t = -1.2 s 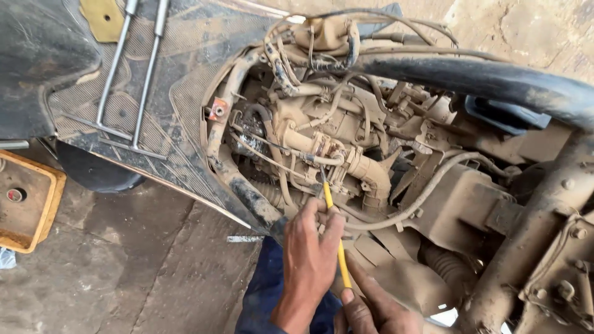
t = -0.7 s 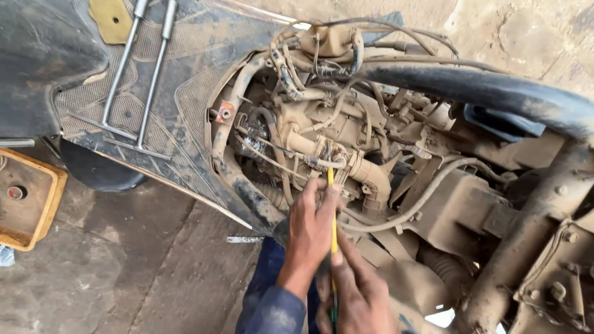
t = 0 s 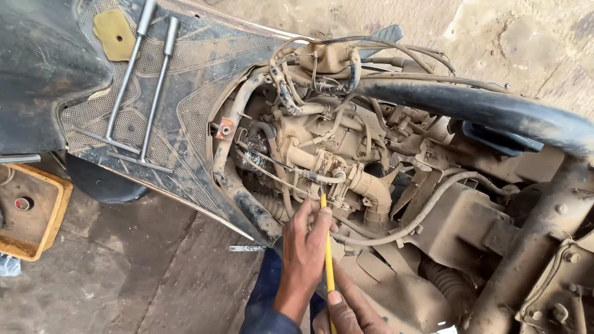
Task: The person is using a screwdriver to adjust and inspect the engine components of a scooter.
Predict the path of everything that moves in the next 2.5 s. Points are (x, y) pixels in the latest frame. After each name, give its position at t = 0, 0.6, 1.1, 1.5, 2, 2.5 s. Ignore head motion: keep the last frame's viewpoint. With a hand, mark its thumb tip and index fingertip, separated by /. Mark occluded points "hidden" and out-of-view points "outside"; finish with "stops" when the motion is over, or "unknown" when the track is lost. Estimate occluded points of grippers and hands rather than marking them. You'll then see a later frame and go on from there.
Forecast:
left hand: (326, 205)/(329, 219) (334, 211)/(331, 210) (334, 206)/(328, 202) (332, 202)/(333, 211) (330, 201)/(330, 212) (329, 199)/(332, 207)
right hand: (332, 292)/(329, 256) (337, 298)/(334, 272) (334, 295)/(334, 269) (328, 287)/(331, 263) (328, 291)/(329, 266) (325, 289)/(329, 261)

